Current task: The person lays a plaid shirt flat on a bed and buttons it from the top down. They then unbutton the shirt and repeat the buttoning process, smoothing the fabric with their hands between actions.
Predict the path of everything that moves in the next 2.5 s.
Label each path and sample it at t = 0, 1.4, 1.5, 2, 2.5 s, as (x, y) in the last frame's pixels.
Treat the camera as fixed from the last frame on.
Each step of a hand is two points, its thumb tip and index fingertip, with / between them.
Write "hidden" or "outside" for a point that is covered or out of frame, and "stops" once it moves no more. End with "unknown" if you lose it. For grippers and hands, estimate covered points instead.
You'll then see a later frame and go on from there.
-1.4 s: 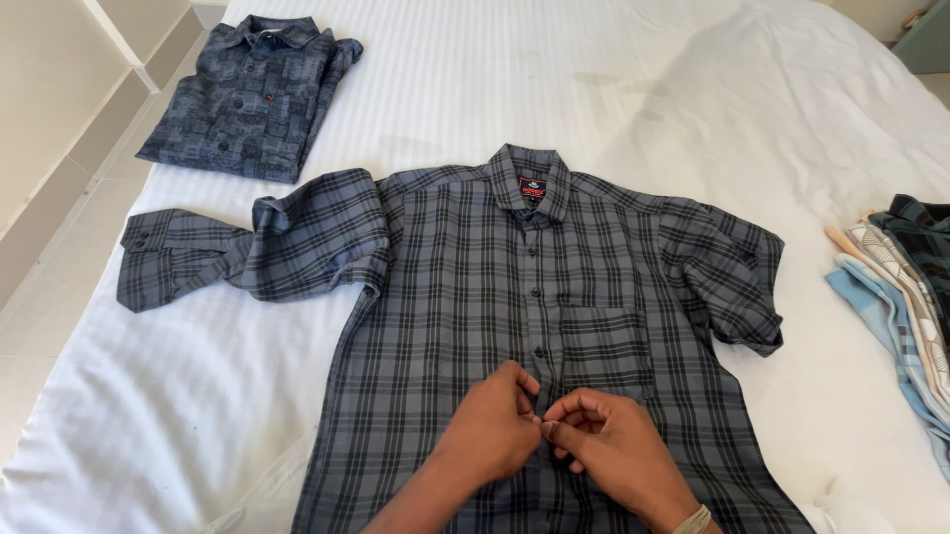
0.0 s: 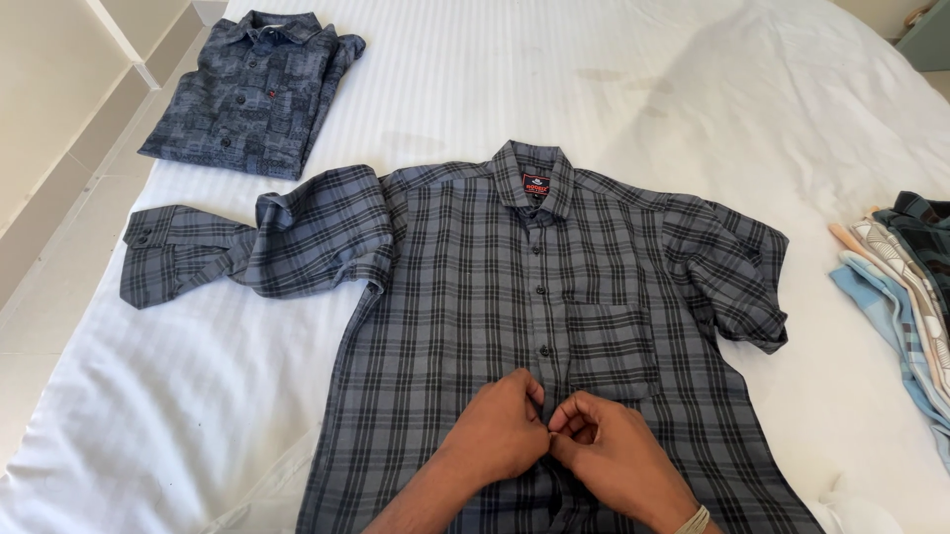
gray plaid button-up shirt: (531, 353) (526, 276) (526, 276) (521, 300) (529, 294)
left hand: (536, 430)/(534, 404) (508, 378)/(498, 314) (511, 413)/(499, 357) (511, 422)/(521, 410) (538, 420)/(528, 412)
right hand: (548, 440)/(554, 436) (538, 382)/(546, 334) (553, 412)/(563, 365) (553, 428)/(578, 408) (566, 423)/(576, 416)

